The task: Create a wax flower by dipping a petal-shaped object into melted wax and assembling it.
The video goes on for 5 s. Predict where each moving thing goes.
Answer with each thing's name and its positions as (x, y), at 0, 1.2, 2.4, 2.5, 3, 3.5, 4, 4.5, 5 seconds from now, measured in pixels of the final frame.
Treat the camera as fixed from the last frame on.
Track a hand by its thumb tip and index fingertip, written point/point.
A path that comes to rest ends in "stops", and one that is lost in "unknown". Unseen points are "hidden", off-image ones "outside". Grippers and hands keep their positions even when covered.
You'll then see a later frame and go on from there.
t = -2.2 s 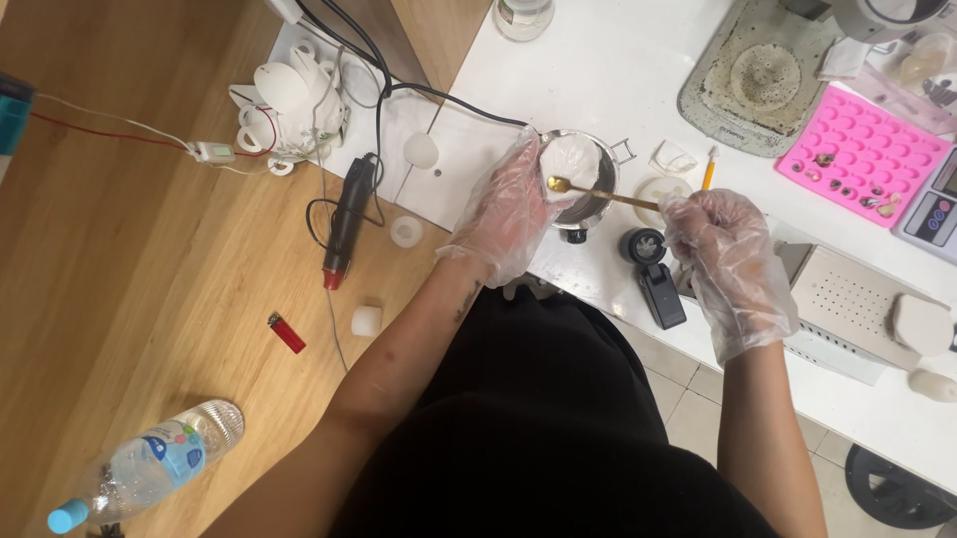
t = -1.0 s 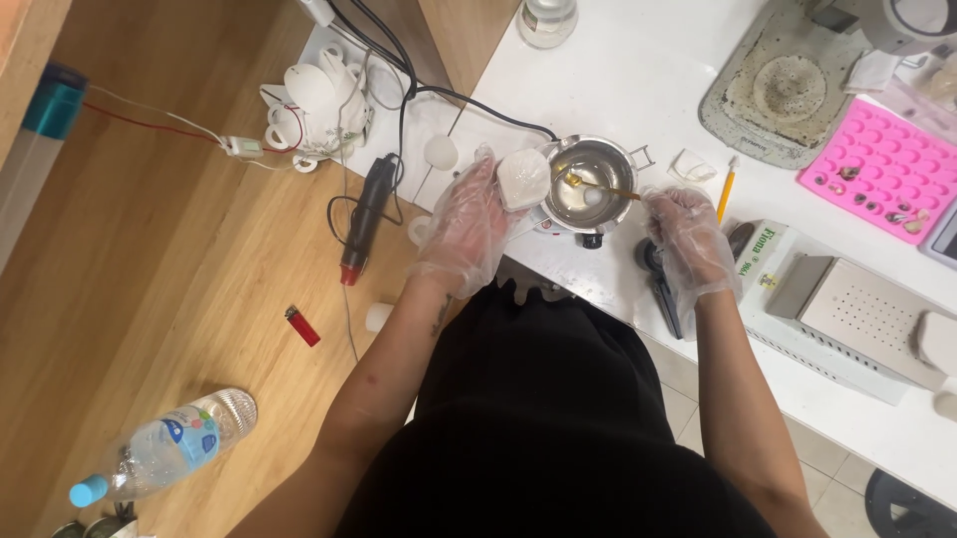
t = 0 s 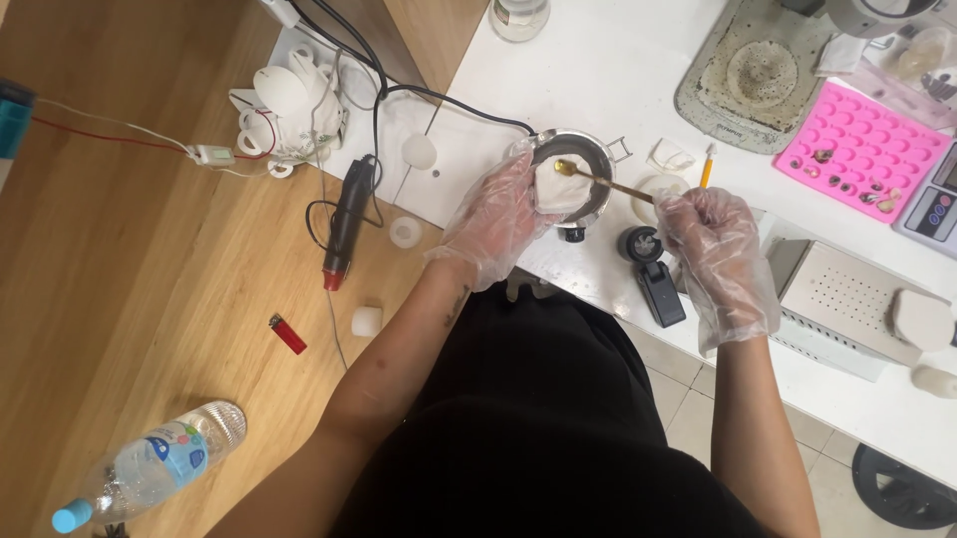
white wax flower: (562, 184) (548, 183) (532, 201) (524, 186) (535, 182) (543, 160) (525, 170) (507, 169) (519, 166)
long gold spoon: (610, 185) (616, 190) (610, 175) (610, 175) (610, 175) (610, 175) (598, 174) (601, 172) (629, 167)
left hand: (543, 220)/(546, 188) (531, 214)/(543, 184) (505, 180)/(528, 168) (487, 166)/(516, 160) (524, 206)/(519, 169) (517, 207)/(554, 178) (485, 148)/(518, 143) (465, 152)/(493, 144) (519, 208)/(537, 172)
right hand: (663, 197)/(672, 240) (644, 190)/(643, 217) (625, 123)/(622, 121) (628, 133)/(627, 130) (681, 215)/(685, 211) (813, 408)/(827, 387) (647, 146)/(679, 157) (630, 161)/(628, 192) (679, 169)/(671, 193)

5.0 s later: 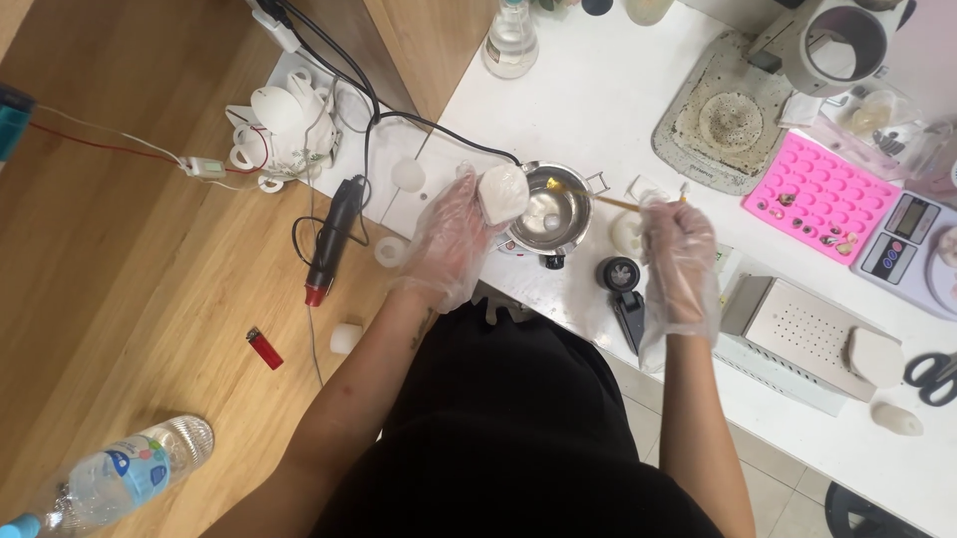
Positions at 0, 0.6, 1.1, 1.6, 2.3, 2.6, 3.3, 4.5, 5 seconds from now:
white wax flower: (502, 193) (549, 187) (546, 181) (549, 175) (542, 187) (523, 200) (534, 203) (563, 208) (503, 206)
long gold spoon: (603, 199) (597, 200) (597, 202) (599, 203) (604, 202) (597, 204) (603, 204) (624, 199) (578, 213)
left hand: (501, 232)/(519, 199) (522, 220)/(524, 183) (510, 164)/(538, 155) (509, 164)/(538, 153) (529, 236)/(550, 202) (505, 240)/(527, 218) (495, 184)/(530, 174) (525, 169)/(552, 174) (470, 246)/(498, 223)
right hand: (649, 203)/(642, 225) (654, 198)/(654, 233) (653, 198)/(662, 237) (657, 202)/(665, 238) (664, 207)/(664, 237) (636, 201)/(639, 230) (664, 205)/(666, 234) (681, 209)/(678, 243) (610, 211)/(608, 233)

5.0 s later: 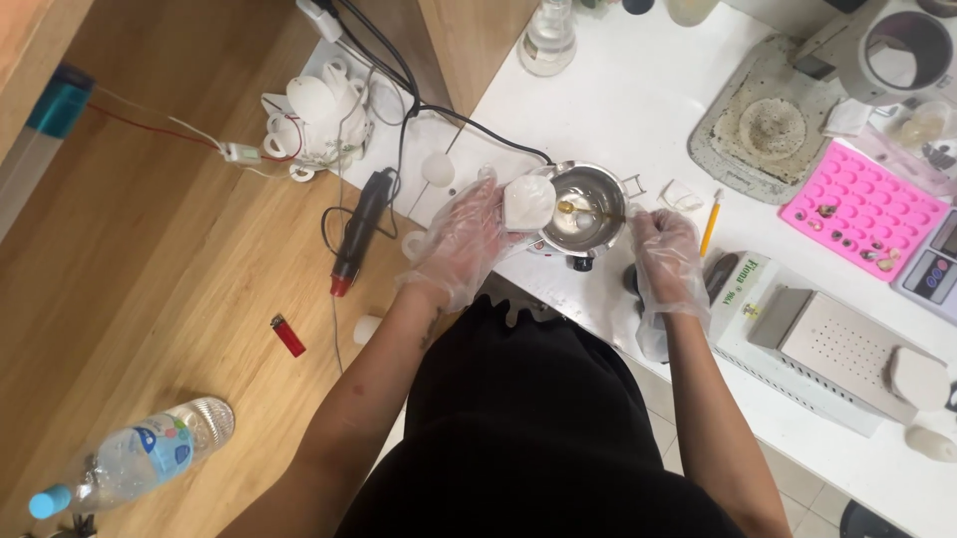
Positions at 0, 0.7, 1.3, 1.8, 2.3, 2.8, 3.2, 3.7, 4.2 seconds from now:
white wax flower: (528, 203) (589, 199) (592, 202) (589, 199) (576, 201) (532, 201) (545, 198) (589, 199) (586, 194)
long gold spoon: (604, 214) (627, 225) (629, 228) (629, 212) (629, 211) (611, 206) (634, 197) (637, 196) (649, 199)
left hand: (492, 243)/(522, 221) (559, 245)/(581, 218) (541, 167)/(572, 168) (539, 182)/(573, 175) (559, 237)/(565, 198) (505, 243)/(520, 221) (505, 171)/(536, 173) (550, 156)/(585, 167) (535, 173)/(575, 167)
right hand: (637, 213)/(634, 236) (690, 237)/(685, 261) (692, 239)/(687, 265) (690, 226)/(685, 256) (687, 226)/(681, 254) (643, 209)/(638, 237) (690, 207)/(685, 242) (695, 211)/(689, 239) (711, 209)/(704, 241)

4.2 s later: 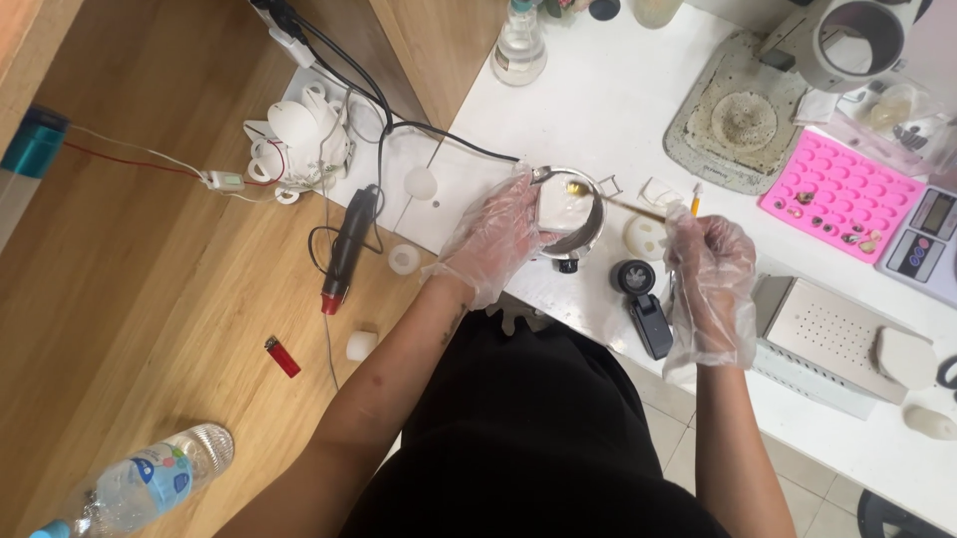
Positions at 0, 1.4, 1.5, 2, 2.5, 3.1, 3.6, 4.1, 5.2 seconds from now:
white wax flower: (564, 203) (559, 176) (559, 179) (554, 178) (551, 203) (514, 207) (548, 200) (548, 197) (552, 188)
long gold spoon: (624, 205) (601, 219) (608, 217) (625, 205) (628, 197) (591, 210) (614, 207) (614, 210) (612, 216)
left hand: (513, 185)/(552, 177) (552, 223)/(540, 171) (557, 219)/(546, 166) (560, 210)/(534, 169) (554, 226)/(538, 179) (478, 187)/(505, 187) (541, 228)/(525, 174) (542, 227)/(528, 172) (541, 230)/(538, 192)
right hand: (683, 211)/(680, 242) (660, 223)/(659, 247) (662, 225)/(659, 247) (682, 214)/(680, 247) (679, 209)/(678, 237) (630, 209)/(629, 230) (668, 213)/(668, 241) (675, 215)/(676, 243) (666, 230)/(667, 260)

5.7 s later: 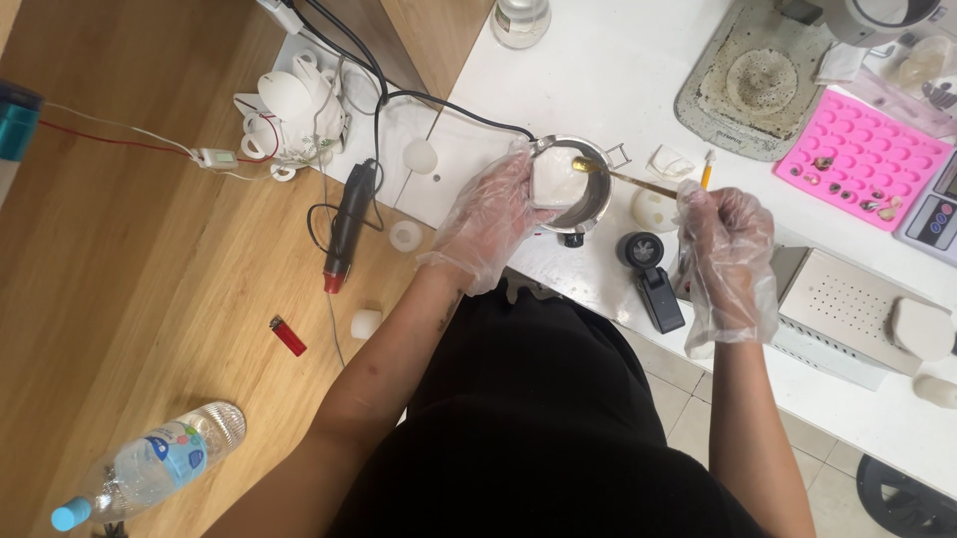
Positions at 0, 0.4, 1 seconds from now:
white wax flower: (559, 176) (538, 176) (527, 183)
left hand: (512, 159)/(540, 150) (530, 182)/(533, 154) (492, 157)/(517, 155)
right hand: (698, 188)/(697, 219) (665, 179)/(660, 199) (669, 177)/(662, 200)

